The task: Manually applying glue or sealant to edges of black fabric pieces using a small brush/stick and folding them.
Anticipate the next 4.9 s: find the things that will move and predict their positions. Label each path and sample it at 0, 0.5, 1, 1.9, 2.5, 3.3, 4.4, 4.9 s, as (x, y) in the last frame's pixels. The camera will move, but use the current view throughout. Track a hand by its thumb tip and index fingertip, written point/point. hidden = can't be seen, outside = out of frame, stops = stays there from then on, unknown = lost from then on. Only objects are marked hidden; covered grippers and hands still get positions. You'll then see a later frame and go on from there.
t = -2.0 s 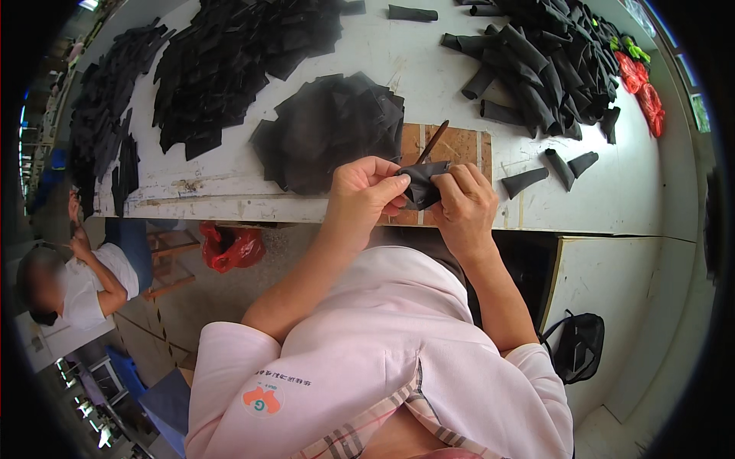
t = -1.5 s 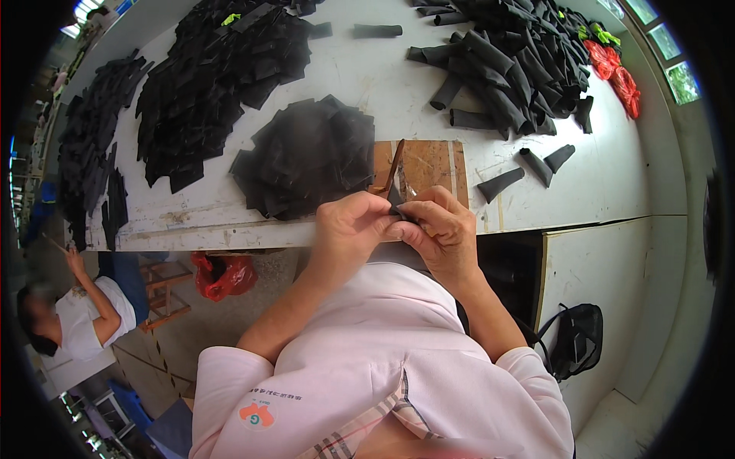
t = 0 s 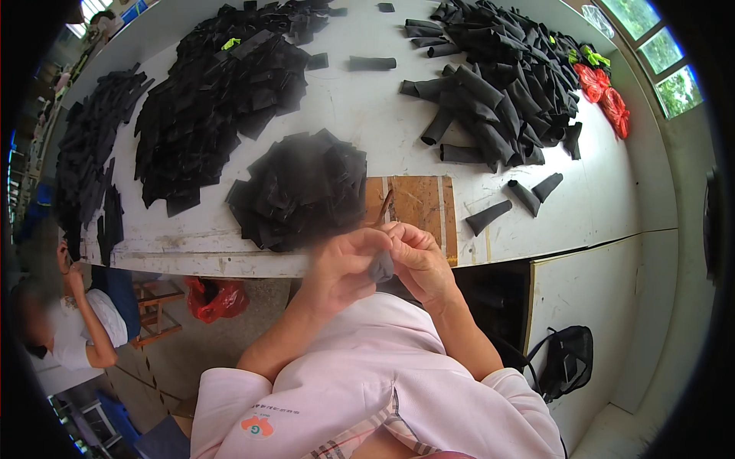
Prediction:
black fabric sleeve: (381, 264) (390, 227) (377, 189) (374, 151) (383, 194) (388, 199) (386, 190) (375, 196)
left hand: (375, 258)/(382, 241) (378, 222)/(382, 209) (351, 166)/(372, 146) (352, 151)/(341, 158) (353, 186)/(370, 176) (370, 179)/(389, 150) (371, 200)/(365, 196) (363, 198)/(367, 198)
right hand: (396, 237)/(390, 242) (402, 212)/(409, 215) (401, 165)/(398, 190) (386, 149)/(384, 175) (399, 176)/(401, 196) (402, 170)/(396, 192) (384, 210)/(402, 201) (372, 217)/(397, 216)

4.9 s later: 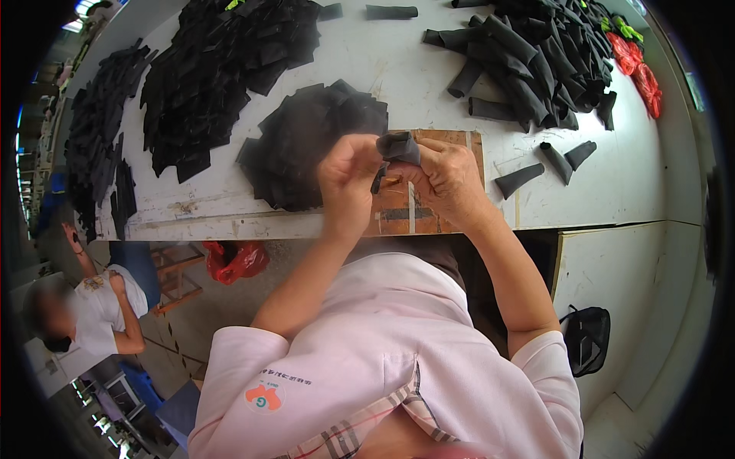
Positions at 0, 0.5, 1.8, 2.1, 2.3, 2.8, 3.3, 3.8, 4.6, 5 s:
black fabric sleeve: (396, 151) (421, 144) (415, 161) (389, 157) (393, 156) (460, 66) hidden hidden hidden hidden
left hand: (382, 153)/(387, 154) (427, 157)/(431, 149) (399, 142)/(409, 135) (353, 131)/(376, 130) (363, 127)/(384, 129) (226, 424)/(294, 414) outside outside outside outside
right hand: (393, 174)/(421, 174) (404, 171)/(417, 178) (405, 170)/(412, 165) (394, 177)/(415, 178) (397, 180)/(418, 181) (446, 106)/(438, 134) (442, 167)/(447, 166) (441, 175)/(446, 176) (440, 175)/(444, 177) (458, 168)/(459, 170)

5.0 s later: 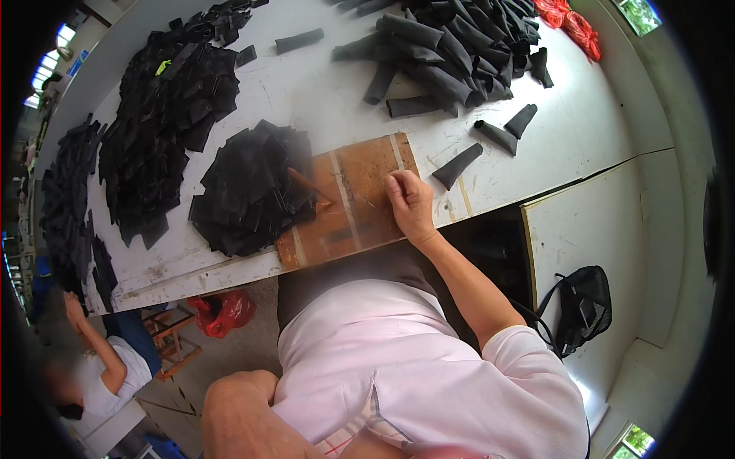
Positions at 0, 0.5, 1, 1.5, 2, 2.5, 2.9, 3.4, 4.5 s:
black fabric sleeve: hidden (512, 86) (437, 124) (418, 209) (407, 232) (401, 223) (436, 183) (350, 139) (336, 177)
left hand: outside (295, 424)/(367, 386) (418, 179)/(441, 129) (408, 209)/(407, 203) (388, 252)/(384, 256) (366, 225)/(368, 222) (367, 253)/(366, 258) (335, 239)/(339, 245) (328, 197)/(324, 172)
right hand: (392, 175)/(394, 176) (512, 83)/(510, 90) (463, 155)/(454, 149) (440, 206)/(433, 187) (423, 209)/(424, 206) (419, 201)/(419, 201) (468, 161)/(469, 158) (374, 112)/(390, 85) (322, 182)/(334, 168)

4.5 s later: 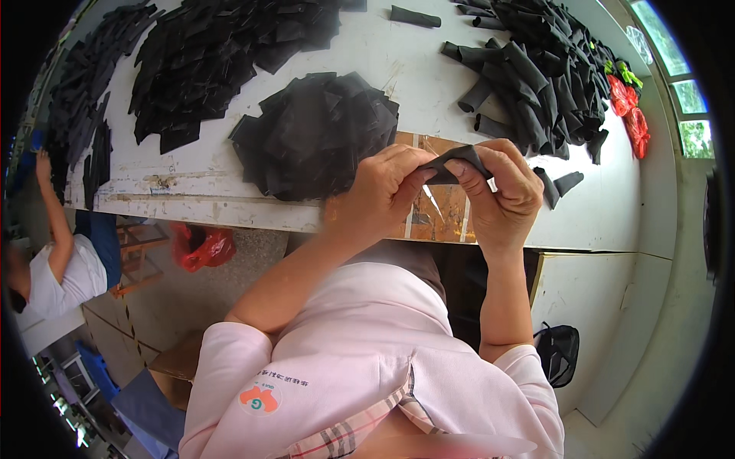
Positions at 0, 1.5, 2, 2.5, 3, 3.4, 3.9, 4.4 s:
black fabric sleeve with stitched seam: hidden (301, 130) (371, 216) (382, 237) (401, 213) (406, 203) (395, 201) (394, 198)
left hand: (428, 177)/(437, 153) (282, 123)/(280, 123) (301, 165)/(339, 182) (357, 232)/(367, 216) (360, 217)/(376, 203) (398, 216)/(402, 208) (386, 209)/(386, 199) (387, 198)/(387, 192)
right hand: (451, 163)/(466, 157) (358, 209)/(364, 192) (381, 219)/(390, 221) (389, 236)/(396, 237) (422, 197)/(441, 183) (403, 214)/(410, 210) (405, 210)/(410, 206) (402, 205)/(404, 199)

